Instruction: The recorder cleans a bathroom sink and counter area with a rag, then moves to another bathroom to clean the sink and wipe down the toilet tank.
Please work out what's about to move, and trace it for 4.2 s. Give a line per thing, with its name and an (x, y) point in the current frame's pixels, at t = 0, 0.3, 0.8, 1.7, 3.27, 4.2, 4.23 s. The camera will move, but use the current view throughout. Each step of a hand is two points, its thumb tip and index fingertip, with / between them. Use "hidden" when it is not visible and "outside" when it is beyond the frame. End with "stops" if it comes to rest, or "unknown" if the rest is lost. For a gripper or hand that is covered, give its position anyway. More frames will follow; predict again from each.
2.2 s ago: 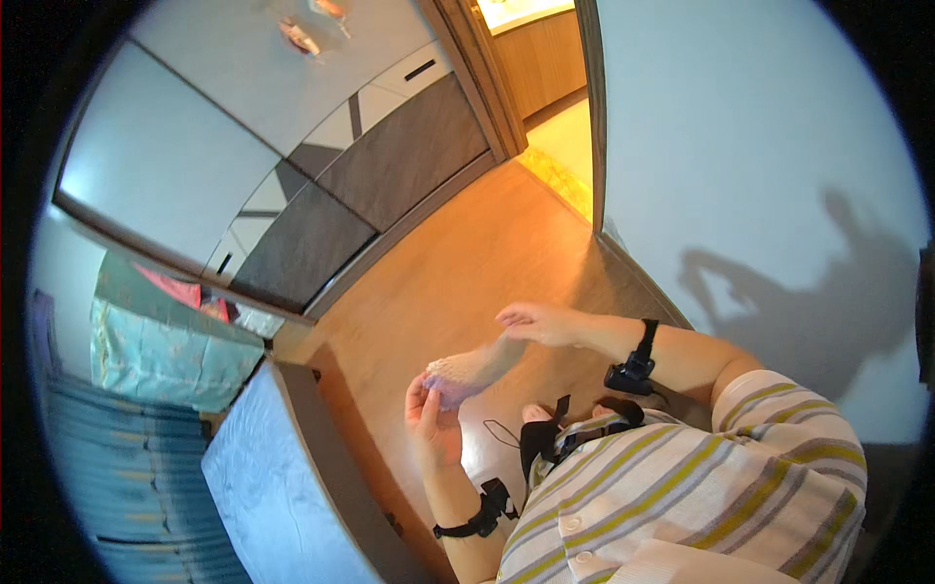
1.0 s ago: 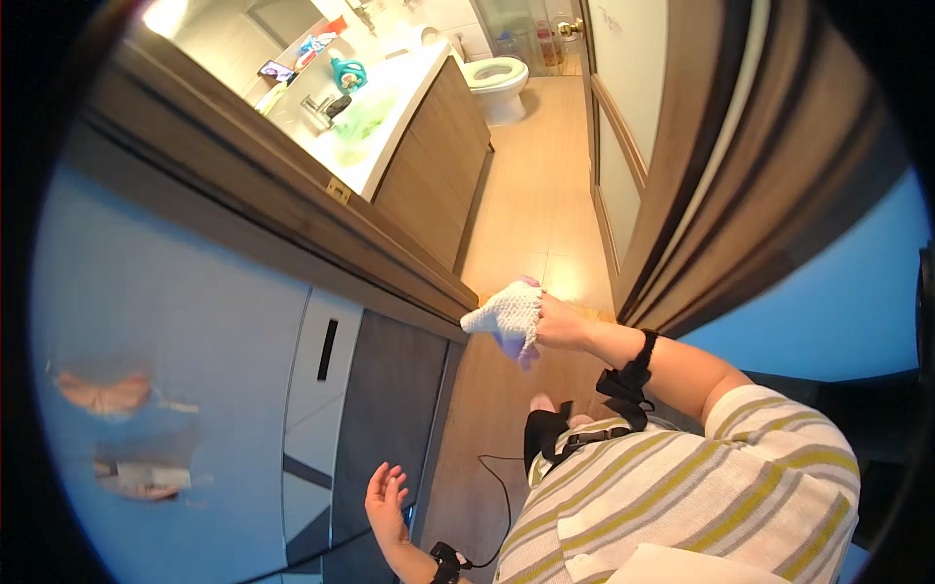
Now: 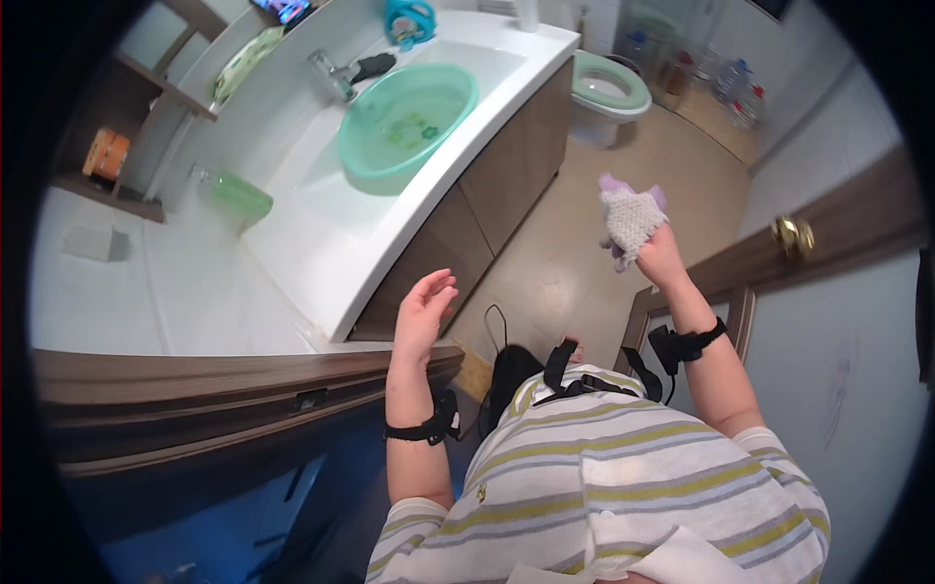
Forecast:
purple and white rag: (630, 219) (494, 179) (366, 254) (290, 241) (413, 221) (544, 83) (536, 88)
left hand: (448, 288)/(449, 272) (396, 301)/(387, 292) (367, 302)/(340, 297) (399, 307)/(362, 303) (372, 307)/(341, 297) (365, 317)/(333, 308) (365, 317)/(332, 308)
right hand: (615, 223)/(612, 208) (496, 191)/(479, 170) (387, 303)/(366, 289) (289, 285)/(274, 271) (427, 264)/(396, 247) (544, 109)/(530, 93) (541, 120)/(523, 103)

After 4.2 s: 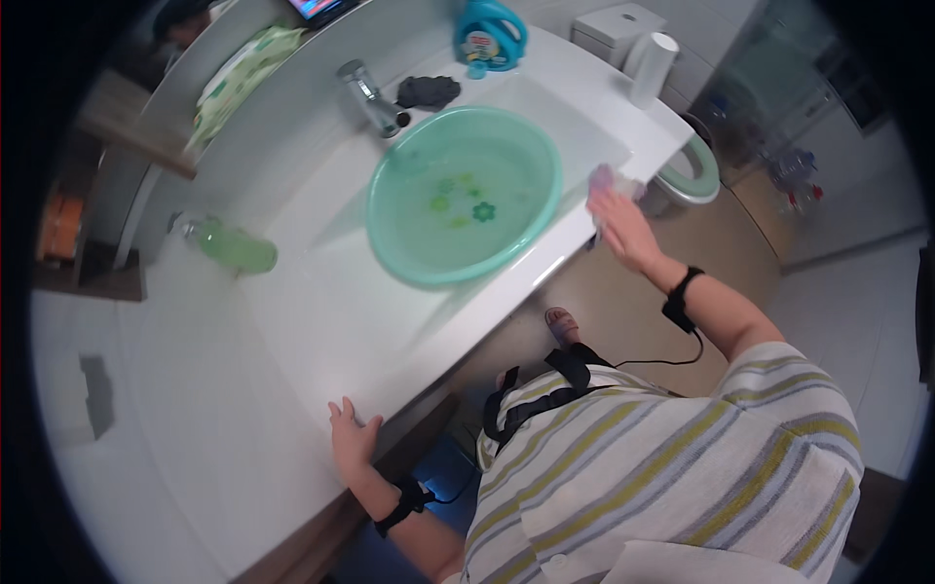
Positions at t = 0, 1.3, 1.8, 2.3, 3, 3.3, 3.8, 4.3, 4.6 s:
purple and white rag: (611, 187) (306, 258) (342, 163) (313, 249) (216, 431) (220, 491) (181, 316) (228, 471) (164, 344)
left hand: (379, 420)/(343, 399) (390, 414)/(354, 395) (390, 419)/(351, 393) (391, 415)/(352, 393) (335, 451)/(306, 438) (258, 555)/(231, 554) (266, 547)/(250, 538) (256, 551)/(243, 541) (263, 549)/(249, 540)
right hand: (604, 229)/(591, 203) (301, 246)/(294, 244) (339, 185)/(334, 169) (328, 268)/(320, 257) (251, 441)/(219, 438) (278, 540)/(229, 523) (168, 345)/(172, 313) (285, 532)/(232, 492) (159, 387)/(147, 345)

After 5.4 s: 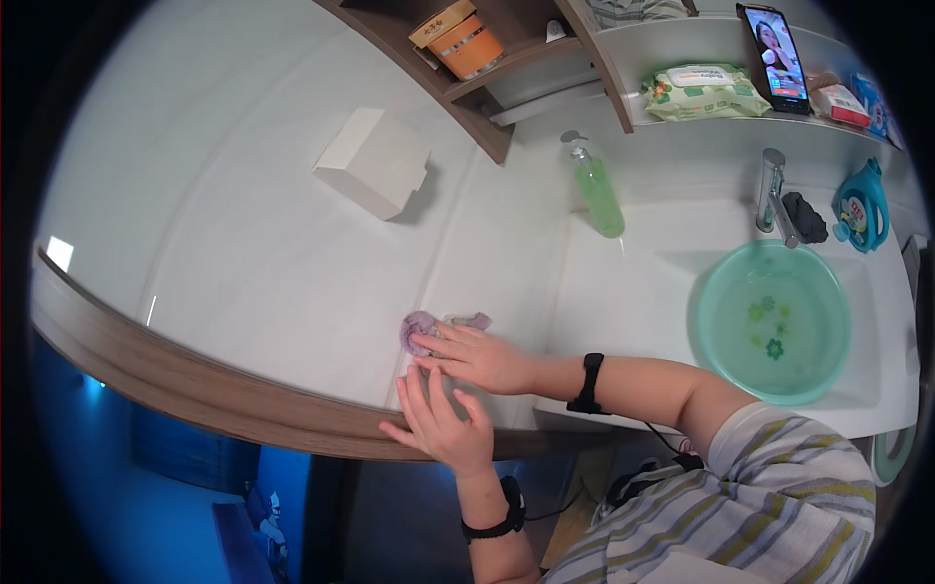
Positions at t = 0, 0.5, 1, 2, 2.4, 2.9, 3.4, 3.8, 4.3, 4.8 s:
purple and white rag: (434, 333) (362, 239) (320, 151) (225, 229) (334, 239) (542, 264) (490, 157) (529, 301) (530, 162) (551, 281)
left hand: (456, 391)/(437, 371) (442, 381)/(427, 355) (458, 372)/(454, 355) (417, 367)/(369, 332) (396, 378)/(360, 350) (396, 393)/(381, 372) (406, 418)/(409, 399) (401, 410)/(406, 389) (412, 429)/(413, 411) (421, 414)/(421, 400)
right hand: (454, 379)/(426, 354) (396, 270)/(355, 241) (334, 187)/(320, 160) (244, 302)/(203, 240) (331, 317)/(313, 249) (509, 261)/(526, 247) (463, 182)/(473, 152) (503, 314)/(528, 292) (519, 166)/(519, 160) (526, 277)/(539, 268)

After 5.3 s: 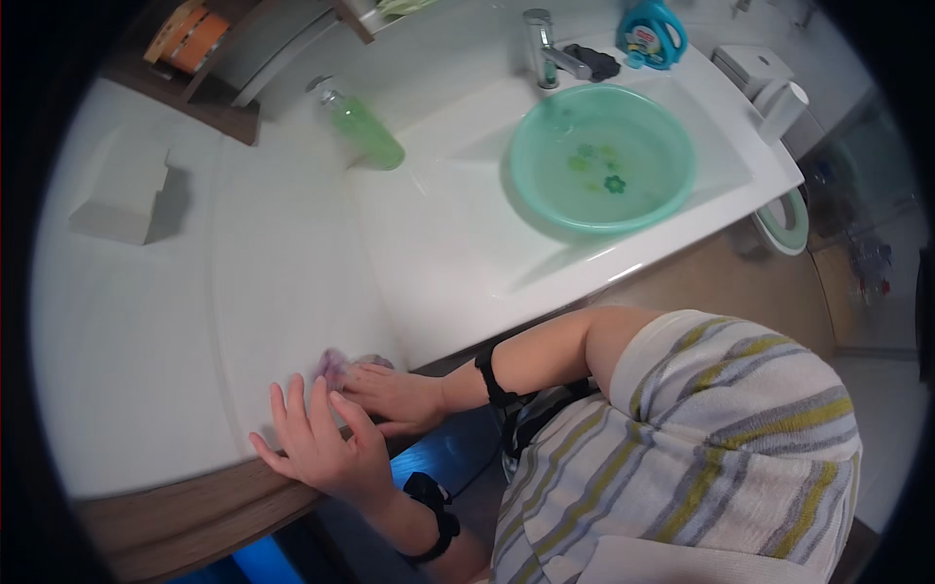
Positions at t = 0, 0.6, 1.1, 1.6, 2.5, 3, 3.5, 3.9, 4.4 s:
purple and white rag: (348, 371) (324, 362) (397, 324) (477, 290) (430, 239) (464, 267) (522, 292) (685, 223) (717, 154)
left hand: (326, 399)/(316, 385) (348, 390)/(313, 367) (393, 338)/(366, 327) (481, 309)/(462, 299) (435, 245)/(393, 238) (478, 296)/(443, 268) (521, 322)/(496, 292) (678, 261)/(673, 230) (603, 230)/(583, 213)
right hand: (373, 439)/(332, 395) (336, 438)/(301, 399) (392, 328)/(379, 309) (494, 341)/(455, 333) (597, 294)/(570, 278) (482, 312)/(447, 271) (531, 328)/(515, 302) (689, 251)/(684, 232) (725, 156)/(716, 147)

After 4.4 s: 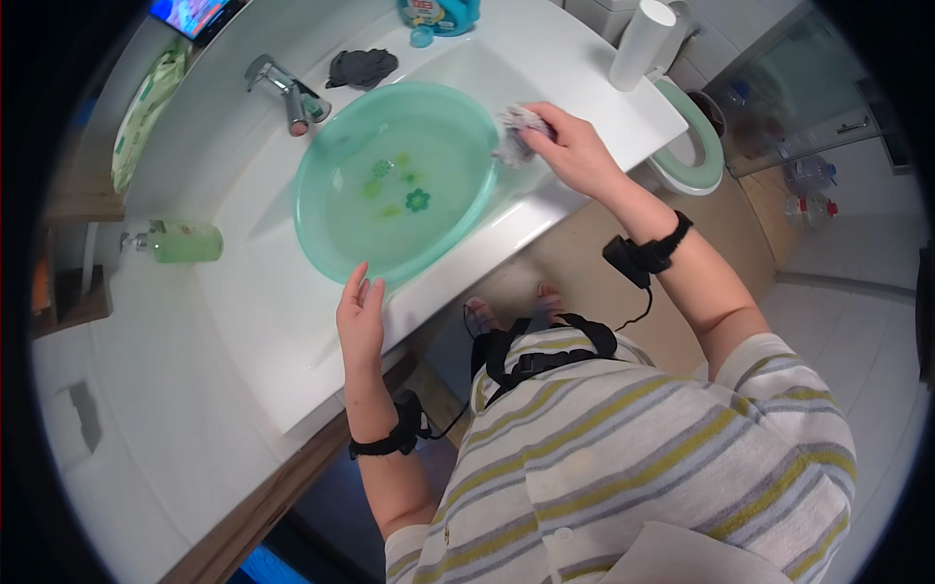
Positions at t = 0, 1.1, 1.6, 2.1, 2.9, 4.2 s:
purple and white rag: (519, 134) (371, 232) (349, 215) (353, 232) (441, 189) (331, 240)
left hand: (381, 281)/(366, 261) (347, 230)/(363, 227) (331, 210)/(363, 185) (317, 216)/(352, 187) (332, 227)/(370, 222) (313, 219)/(346, 197)
right hand: (527, 135)/(520, 123) (362, 228)/(378, 225) (347, 211)/(348, 199) (344, 238)/(339, 208) (450, 216)/(446, 205) (314, 251)/(318, 211)

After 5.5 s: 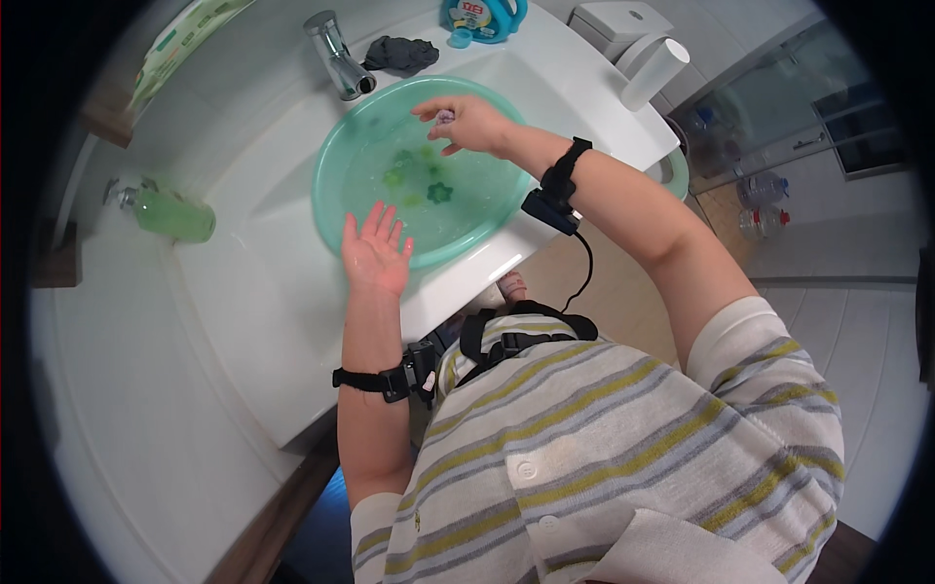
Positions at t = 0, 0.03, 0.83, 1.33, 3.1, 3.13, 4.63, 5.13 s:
purple and white rag: (444, 117) (443, 119) (437, 131) (413, 184) (420, 126) (422, 125) (419, 180) (454, 185)
left hand: (351, 214)/(384, 203) (351, 215)/(384, 203) (359, 219)/(387, 208) (405, 197)/(422, 184) (416, 218)/(408, 202) (415, 218)/(407, 202) (448, 204)/(411, 190) (407, 191)/(407, 188)
right hand: (424, 111)/(426, 126) (424, 114)/(424, 128) (414, 133)/(424, 151) (408, 171)/(385, 160) (418, 135)/(415, 136) (418, 132)/(418, 135) (426, 187)/(399, 166) (484, 157)/(465, 146)

